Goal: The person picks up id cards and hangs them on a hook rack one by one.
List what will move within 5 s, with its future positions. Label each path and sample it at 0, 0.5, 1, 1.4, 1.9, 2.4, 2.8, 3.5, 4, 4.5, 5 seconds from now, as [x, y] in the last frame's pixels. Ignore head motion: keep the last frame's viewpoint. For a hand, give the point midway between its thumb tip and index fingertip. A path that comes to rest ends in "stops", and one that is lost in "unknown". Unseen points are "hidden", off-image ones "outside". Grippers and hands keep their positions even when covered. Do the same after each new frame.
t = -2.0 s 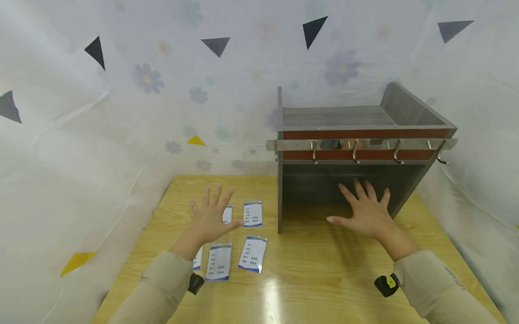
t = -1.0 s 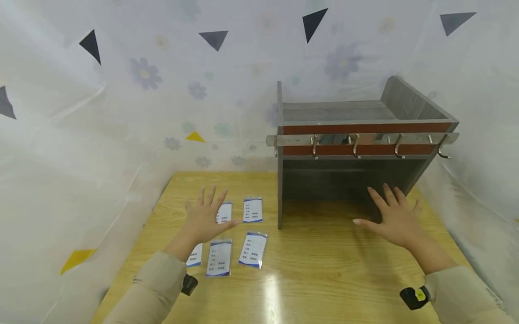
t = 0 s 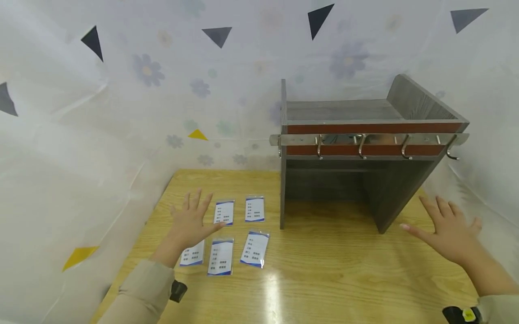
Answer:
right hand: [416, 209] [436, 200] [458, 185] [477, 168] [480, 148] [481, 130] [478, 123] [467, 117] stops

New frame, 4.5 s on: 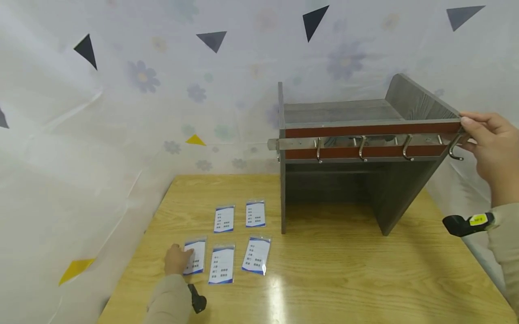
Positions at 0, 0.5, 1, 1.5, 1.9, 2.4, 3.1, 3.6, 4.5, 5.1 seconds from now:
white and blue ID card in clear sleeve: [194, 257] [196, 256] [198, 256] [200, 260] [202, 262] [198, 264] [194, 261] [201, 245] [220, 227] [232, 219]
left hand: [187, 249] [193, 250] [196, 248] [197, 251] [196, 254] [186, 253] [180, 247] [188, 231] [205, 212] [218, 205]

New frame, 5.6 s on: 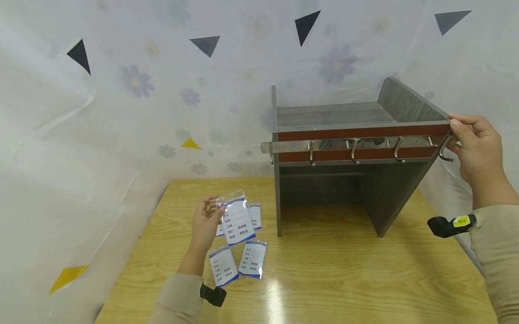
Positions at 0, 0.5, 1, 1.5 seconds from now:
white and blue ID card in clear sleeve: [237, 219] [246, 213] [256, 212] [263, 205]
left hand: [223, 202] [233, 194] [245, 189] [252, 181]

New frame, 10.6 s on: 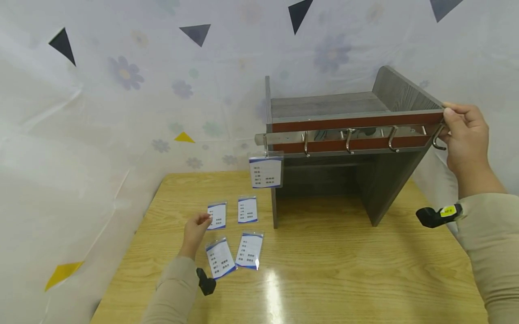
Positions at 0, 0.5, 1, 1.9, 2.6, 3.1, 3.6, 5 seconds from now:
white and blue ID card in clear sleeve: [221, 258] [221, 258] [221, 259] [222, 257] [215, 248] [215, 238] [224, 226] [258, 223]
left hand: [213, 218] [210, 233] [216, 243] [213, 246] [204, 230] [206, 219] [217, 208] [250, 198]

